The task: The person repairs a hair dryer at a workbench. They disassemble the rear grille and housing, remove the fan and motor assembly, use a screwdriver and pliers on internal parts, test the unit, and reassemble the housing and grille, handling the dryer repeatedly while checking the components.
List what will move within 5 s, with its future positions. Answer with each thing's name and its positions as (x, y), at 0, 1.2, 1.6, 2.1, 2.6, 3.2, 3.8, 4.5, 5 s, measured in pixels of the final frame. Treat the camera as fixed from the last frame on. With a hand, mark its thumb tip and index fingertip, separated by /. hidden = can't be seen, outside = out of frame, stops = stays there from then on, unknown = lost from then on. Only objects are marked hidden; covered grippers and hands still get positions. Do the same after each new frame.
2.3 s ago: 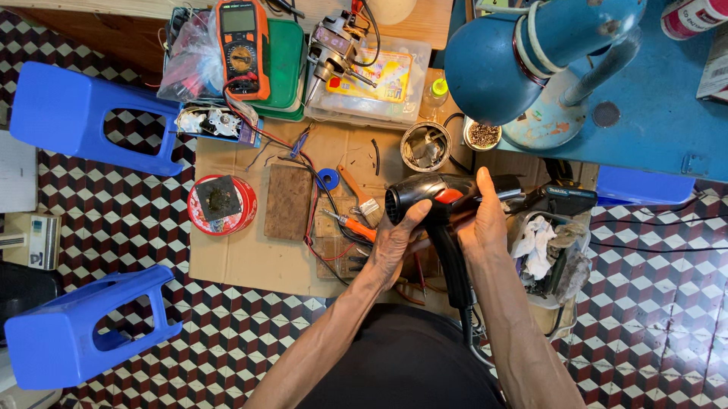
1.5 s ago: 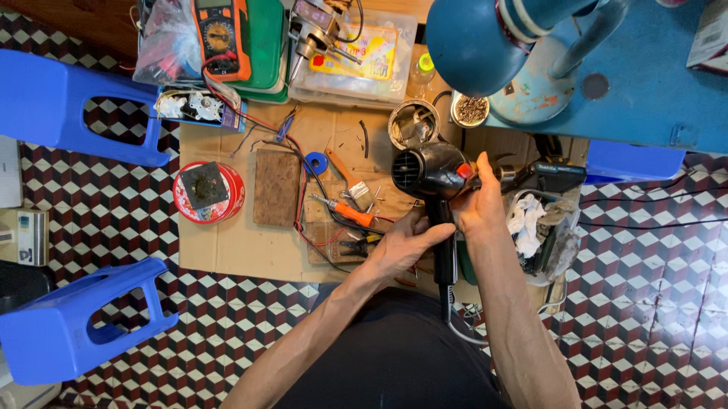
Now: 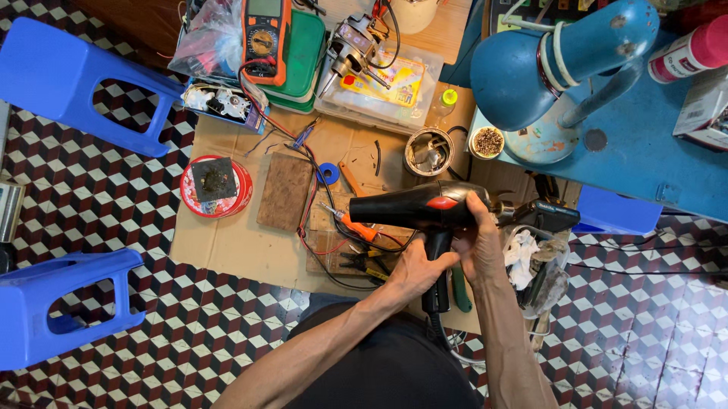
black hair dryer body with red accent: (419, 209) (402, 207) (408, 204) (406, 207) (393, 226) (390, 227) (401, 228) (397, 243) (409, 244)
black rear housing with grille: (469, 204) (449, 203) (462, 203) (463, 212) (440, 259) (408, 271) (422, 278) (402, 294) (405, 297)
left hand: (455, 255)/(437, 247) (437, 249)/(425, 247) (443, 249)/(431, 233) (365, 196)/(396, 199) (371, 193)/(396, 200) (389, 204)/(411, 218) (397, 212)/(419, 225) (389, 222)/(411, 242) (398, 222)/(427, 232)
right hand: (473, 198)/(450, 194) (460, 190)/(442, 191) (468, 185)/(448, 187) (460, 209)/(467, 188) (403, 267)/(455, 230) (379, 281)/(421, 250) (387, 286)/(446, 253) (373, 292)/(434, 273) (376, 292)/(437, 285)

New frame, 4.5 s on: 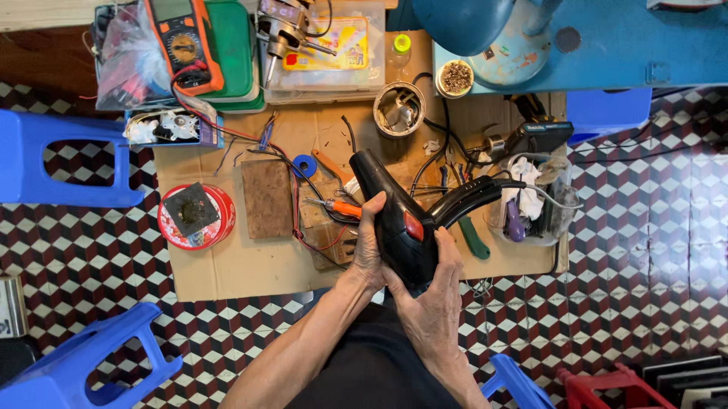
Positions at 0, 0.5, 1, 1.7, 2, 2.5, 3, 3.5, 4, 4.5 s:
black hair dryer body with red accent: (394, 214) (406, 211) (400, 207) (401, 211) (398, 210) (394, 210) (399, 234) (391, 240) (386, 244) (381, 230)
black rear housing with grille: (415, 264) (419, 266) (418, 266) (422, 270) (421, 268) (415, 267) (420, 290) (410, 297) (400, 297) (378, 276)
left hand: (378, 195)/(408, 208) (387, 192)/(421, 192) (400, 208)/(417, 213) (401, 212)/(416, 217) (399, 215)/(416, 218) (397, 215)/(412, 219) (403, 242)/(414, 236) (391, 249)/(403, 250) (378, 246)/(397, 245) (352, 208)/(385, 213)
right hand: (385, 272)/(440, 232) (388, 271)/(447, 244) (391, 270)/(441, 245) (391, 276)/(444, 246) (389, 275)/(439, 244) (391, 279)/(436, 237) (531, 213)/(481, 195) (504, 211)/(477, 207) (498, 212)/(479, 210) (488, 202)/(478, 186)

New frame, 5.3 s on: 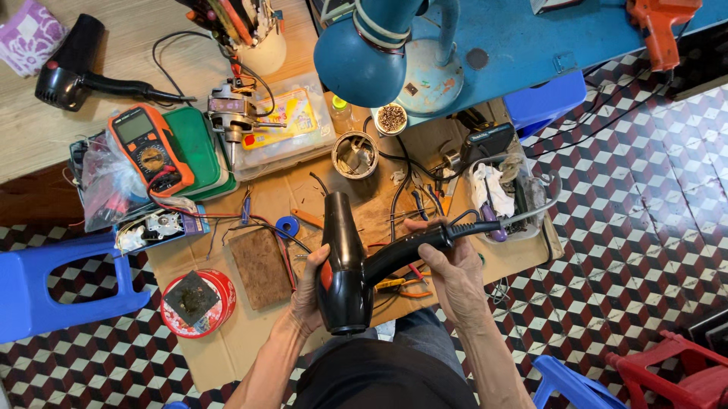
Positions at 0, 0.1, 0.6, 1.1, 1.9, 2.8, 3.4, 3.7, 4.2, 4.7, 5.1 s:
black hair dryer body with red accent: (345, 259) (335, 254) (326, 255) (320, 243) (336, 248) (339, 219) (335, 199) (341, 199) (341, 197) (322, 206) (322, 211)
black rear housing with grille: (347, 310) (346, 311) (341, 308) (328, 298) (334, 310) (344, 267) (322, 245) (324, 243) (322, 243) (312, 254) (312, 256)
left hand: (323, 246)/(364, 252) (321, 252)/(356, 249) (334, 294)/(340, 239) (323, 247)/(333, 240) (329, 248)/(347, 244) (404, 236)/(414, 222) (396, 223)/(397, 216) (401, 228)/(395, 215) (400, 231)/(397, 221) (380, 224)/(382, 224) (379, 229)/(377, 225)
right hand: (423, 250)/(430, 223) (426, 256)/(431, 223) (433, 273)/(435, 236) (433, 264)/(449, 238) (415, 281)/(423, 244) (418, 250)/(422, 220) (422, 243)/(413, 212) (417, 225)/(392, 206) (417, 234)/(395, 214) (419, 253)/(413, 218) (408, 247)/(408, 224)

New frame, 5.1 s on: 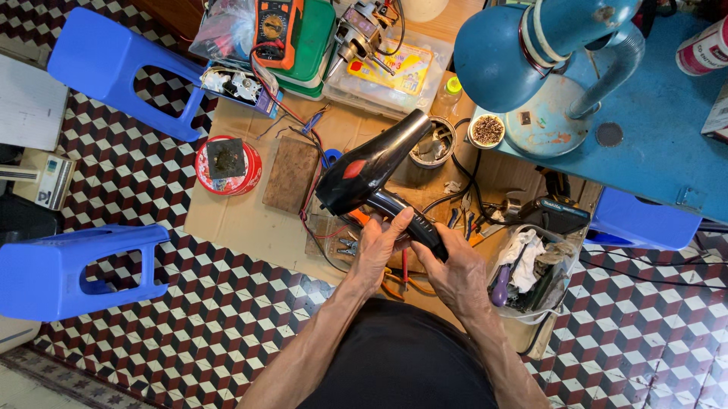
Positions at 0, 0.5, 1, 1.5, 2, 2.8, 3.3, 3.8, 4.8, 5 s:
black hair dryer body with red accent: (371, 165) (371, 170) (372, 183) (383, 201) (400, 203) (383, 196) (380, 191) (393, 176) (392, 189) (390, 191)
black rear housing with grille: (336, 193) (391, 142) (406, 159) (420, 187) (449, 197) (455, 191) (503, 225) (489, 231) stops
left hand: (404, 213)/(405, 211) (410, 224)/(417, 214) (418, 224)/(412, 219) (413, 243)/(413, 241) (391, 199)/(405, 199) (387, 187)/(412, 191) (357, 183)/(395, 178) (358, 173)/(407, 162) (386, 199)/(417, 207) (409, 220)/(407, 225)
right hand: (416, 246)/(430, 228) (441, 235)/(423, 248) (427, 250)/(428, 256) (449, 214)/(450, 212) (445, 200)/(446, 192) (471, 192)/(459, 191) (488, 230)/(526, 212) (452, 242)/(449, 238) (425, 234)/(427, 237) (423, 235)/(426, 239)

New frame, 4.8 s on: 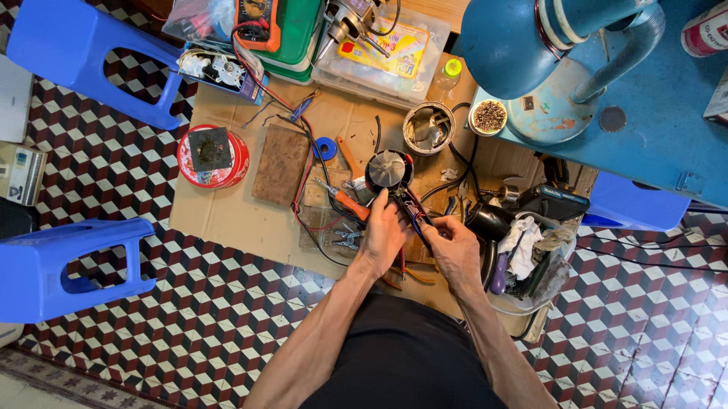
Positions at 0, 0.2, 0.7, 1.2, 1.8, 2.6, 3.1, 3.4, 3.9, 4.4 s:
left hand: (383, 190)/(415, 198) (407, 211)/(405, 216) (409, 215)/(406, 216) (411, 211)/(411, 209) (415, 213)/(413, 210) (426, 217)/(412, 202) stops
right hand: (424, 225)/(425, 227) (422, 226)/(425, 230) (421, 226)/(424, 230) (426, 225)/(426, 227) (429, 225)/(432, 229) (459, 235)/(449, 227) (436, 234)/(447, 224) (431, 231)/(444, 221) (429, 226)/(444, 217) (433, 218)/(449, 221)

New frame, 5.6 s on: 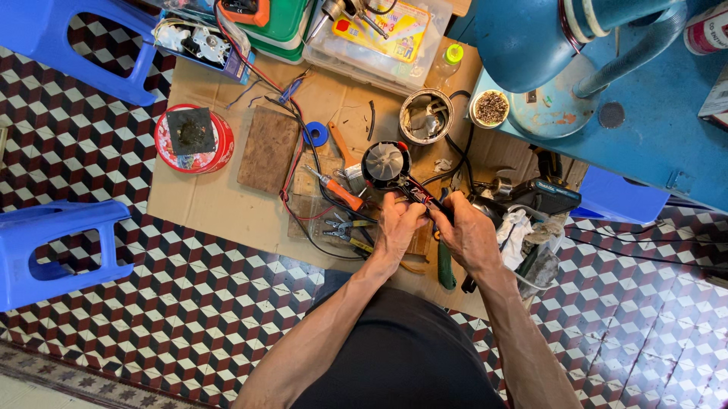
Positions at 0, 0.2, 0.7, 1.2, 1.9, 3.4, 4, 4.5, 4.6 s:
black hair dryer body with red accent: (386, 173) (387, 172) (388, 168) (390, 168) (391, 169) (381, 172) (380, 169) (393, 158) (393, 154)
left hand: (420, 204)/(409, 195) (419, 198)/(414, 194) (420, 194)/(415, 189) (420, 195)/(415, 191) (420, 198)/(414, 195) (418, 200)/(407, 193) (357, 182)/(387, 185) (369, 145)/(407, 141) (361, 148)/(411, 150)
right hand: (432, 213)/(447, 209) (433, 213)/(448, 208) (444, 207)/(447, 207) (448, 210)/(447, 207) (439, 207)/(450, 207) (427, 207)/(435, 212) (425, 206)/(433, 213) (427, 207)/(429, 211) (423, 208)/(425, 212)

